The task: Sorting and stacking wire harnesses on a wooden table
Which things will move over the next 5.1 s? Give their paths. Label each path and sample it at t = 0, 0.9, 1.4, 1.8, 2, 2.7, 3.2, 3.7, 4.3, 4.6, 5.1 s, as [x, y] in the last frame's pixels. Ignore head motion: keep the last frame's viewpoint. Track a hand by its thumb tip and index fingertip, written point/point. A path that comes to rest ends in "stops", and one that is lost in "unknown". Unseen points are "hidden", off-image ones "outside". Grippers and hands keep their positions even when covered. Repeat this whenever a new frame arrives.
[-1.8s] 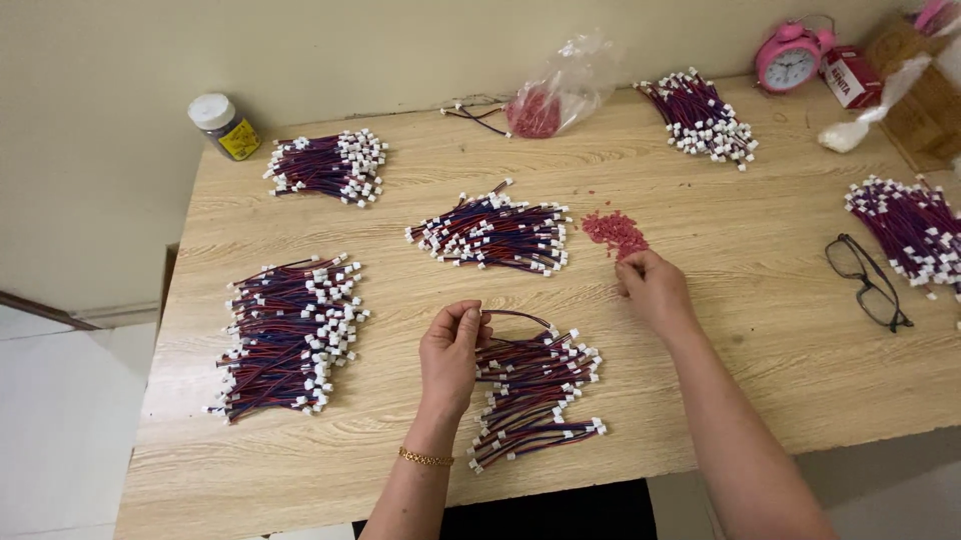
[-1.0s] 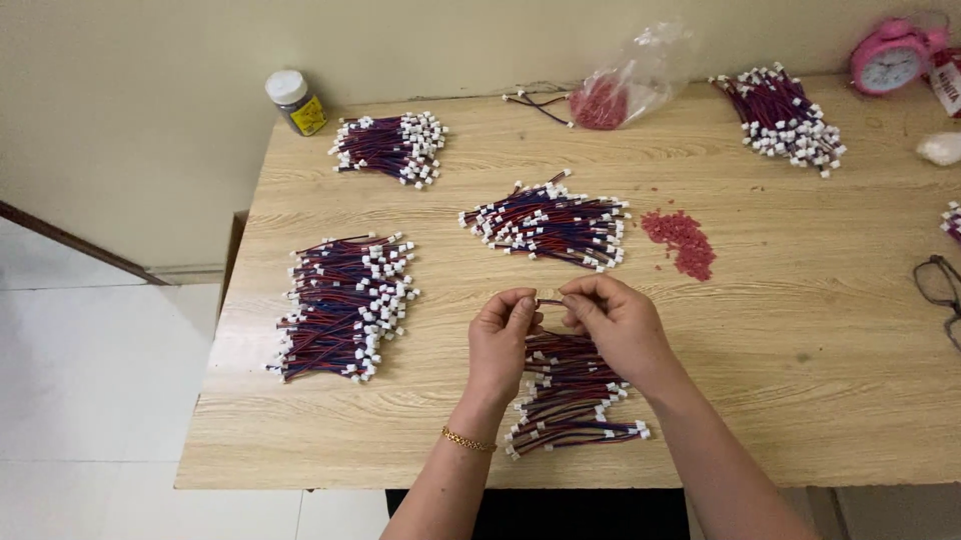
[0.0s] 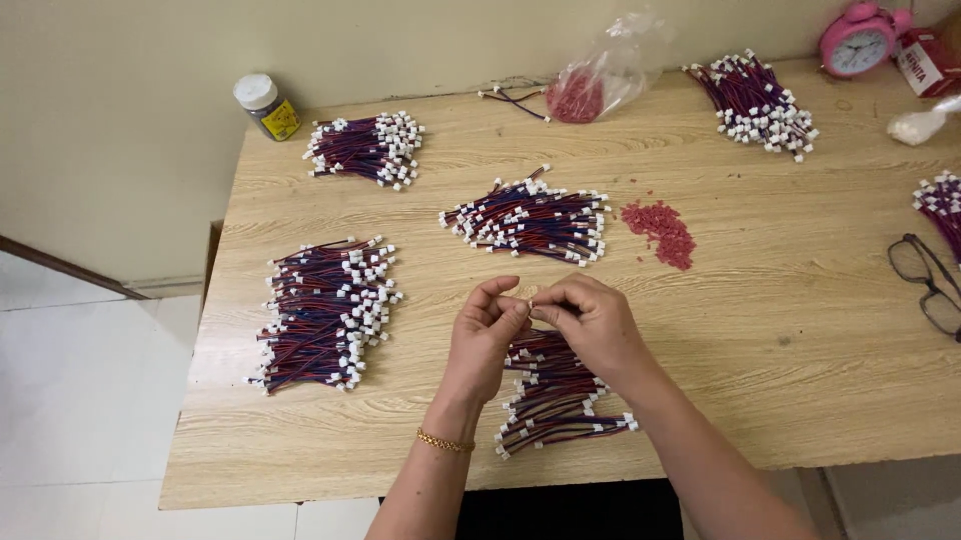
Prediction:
left hand: [523, 305]/[515, 282] [531, 326]/[527, 299] [519, 264]/[507, 253] [518, 262]/[507, 252] [520, 258]/[510, 254] [503, 256]/[503, 245] [525, 261]/[517, 250] [516, 226]/[513, 219] [514, 239]/[512, 229] [517, 235]/[517, 227] [511, 270]/[513, 262]
right hand: [533, 305]/[531, 297] [543, 323]/[532, 316] [639, 269]/[651, 258] [639, 262]/[645, 263] [639, 264]/[646, 265] [614, 271]/[608, 266] [593, 287]/[591, 275] [584, 282]/[585, 267] [562, 282]/[562, 268] [506, 295]/[504, 289] [534, 280]/[535, 269]

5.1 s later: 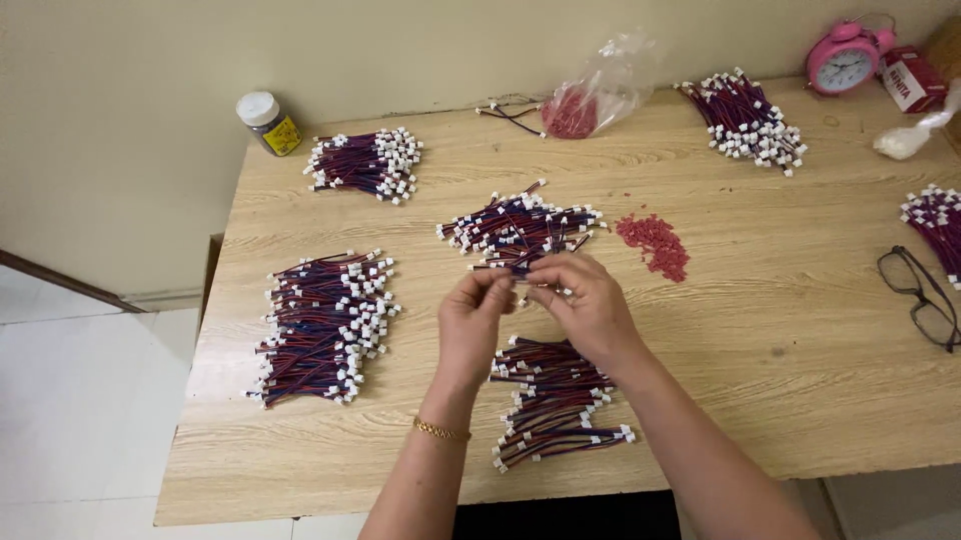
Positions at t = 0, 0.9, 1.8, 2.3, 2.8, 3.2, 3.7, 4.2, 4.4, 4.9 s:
bundle of red and blue wire harnesses: [556, 401] [556, 401] [557, 404] [698, 357] [818, 293] [807, 295] stops
single wire harness with white connectors: [544, 282] [554, 341] hidden hidden hidden hidden hidden hidden hidden hidden
small bunch of wire harnesses: hidden hidden hidden hidden hidden hidden [527, 265] [524, 304] [527, 312] [533, 318]
few red and blue wire harnesses: hidden hidden hidden hidden hidden hidden [569, 254] [570, 244] [584, 252] [541, 316]
left hand: [506, 282]/[508, 274] [522, 333]/[512, 310] [493, 337]/[500, 327] [491, 329]/[494, 317] [492, 269]/[492, 259] [530, 274]/[510, 259] [499, 274]/[496, 268] [505, 319]/[510, 317] [517, 326]/[514, 322] [511, 240]/[519, 239]
right hand: [529, 292]/[529, 281] [529, 338]/[526, 327] [544, 481]/[521, 351] [686, 357]/[676, 340] [791, 270]/[813, 255] [730, 265]/[756, 237] [530, 265]/[574, 259] [562, 257]/[573, 263] [574, 262]/[585, 268] [542, 326]/[544, 317]

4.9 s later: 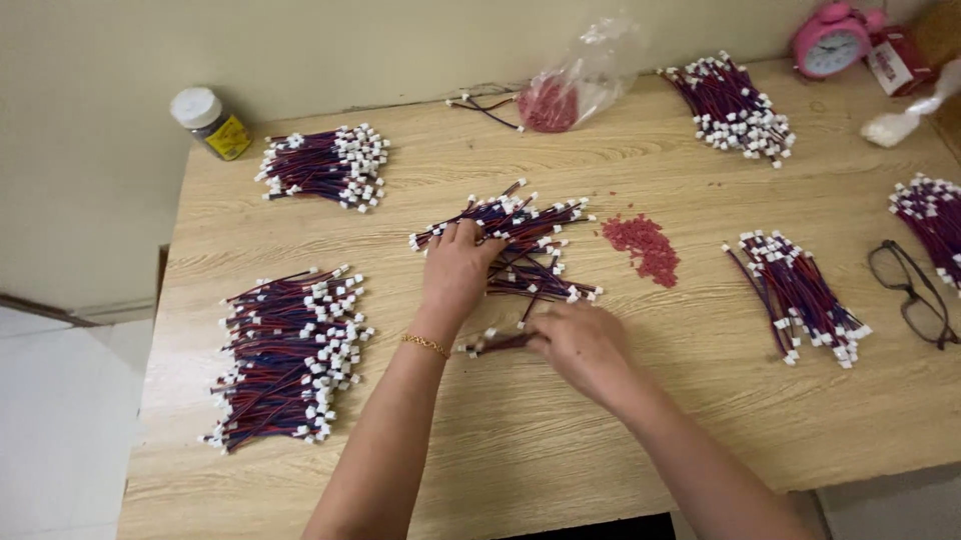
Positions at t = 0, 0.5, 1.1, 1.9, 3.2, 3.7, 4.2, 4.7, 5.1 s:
single wire harness with white connectors: hidden hidden hidden [517, 377] [533, 384] [548, 407] [548, 414] [542, 395] [542, 395]
left hand: [492, 251]/[500, 248] [493, 298]/[496, 294] [522, 376]/[521, 370] [484, 384]/[482, 374] [502, 387]/[493, 355] [506, 400]/[496, 363] [507, 416]/[505, 380] [484, 332]/[481, 326] [479, 337]/[476, 329]
right hand: [530, 347]/[532, 336] [589, 246]/[596, 237] [602, 262]/[611, 259] [579, 364]/[572, 353] [514, 399]/[504, 388] [523, 413]/[515, 402] [521, 419]/[516, 409] [633, 304]/[631, 290] [631, 291]/[625, 277]

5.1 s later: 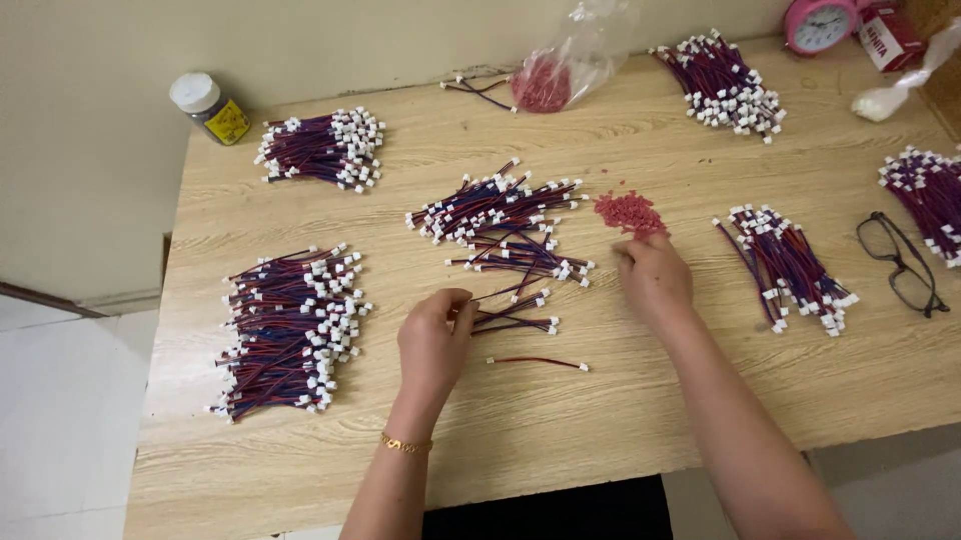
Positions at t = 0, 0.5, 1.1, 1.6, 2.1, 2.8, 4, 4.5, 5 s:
single wire harness with white connectors: [502, 293] [511, 297] [524, 305] [527, 300] [529, 322] [536, 344] [540, 373] [541, 357] [538, 371]
left hand: [473, 306]/[469, 298] [482, 330]/[477, 323] [494, 338]/[487, 333] [492, 326]/[488, 316] [493, 337]/[485, 318] [496, 345]/[488, 325] [508, 380]/[501, 347] [463, 315]/[464, 297] [466, 320]/[466, 313]
right hand: [622, 262]/[616, 249] [606, 260]/[609, 254] [614, 260]/[616, 255] [547, 321]/[541, 303] [504, 338]/[502, 334] [507, 350]/[503, 338] [517, 389]/[510, 380] [514, 366]/[502, 360] [645, 273]/[633, 250]

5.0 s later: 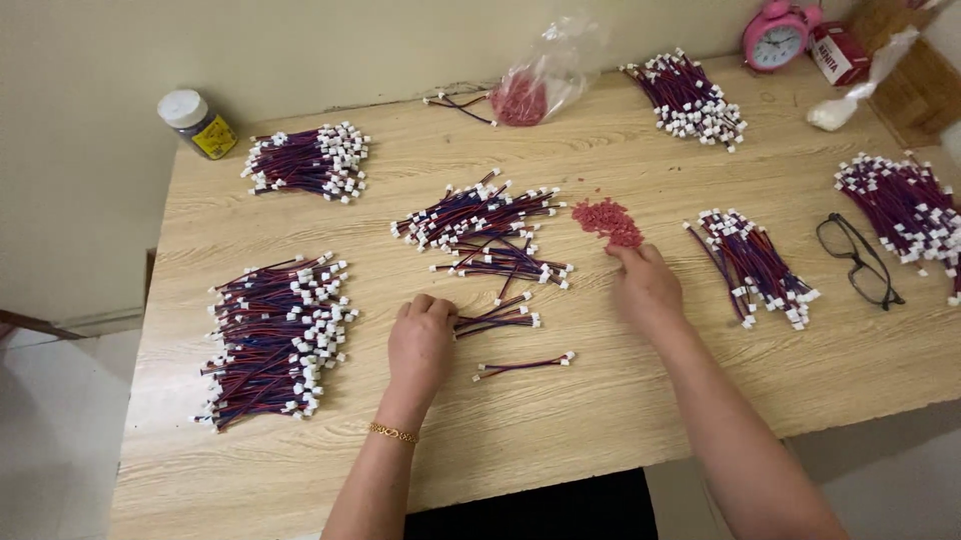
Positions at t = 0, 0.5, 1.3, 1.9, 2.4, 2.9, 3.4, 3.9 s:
single wire harness with white connectors: [493, 322] [485, 316] [516, 334] [513, 323] [530, 317] [523, 341] [520, 376] [533, 376]
left hand: [452, 322]/[452, 315] [438, 321]/[440, 307] [470, 340]/[470, 332] [475, 333]/[476, 323] [479, 337]/[469, 320] [485, 352]/[474, 333] [480, 371]/[472, 351] [493, 377]/[485, 356]
right hand: [622, 273]/[610, 251] [611, 280]/[611, 269] [614, 275]/[616, 272] [545, 322]/[537, 305] [497, 342]/[490, 330] [491, 358]/[489, 355] [483, 389]/[480, 379] [500, 386]/[498, 379]

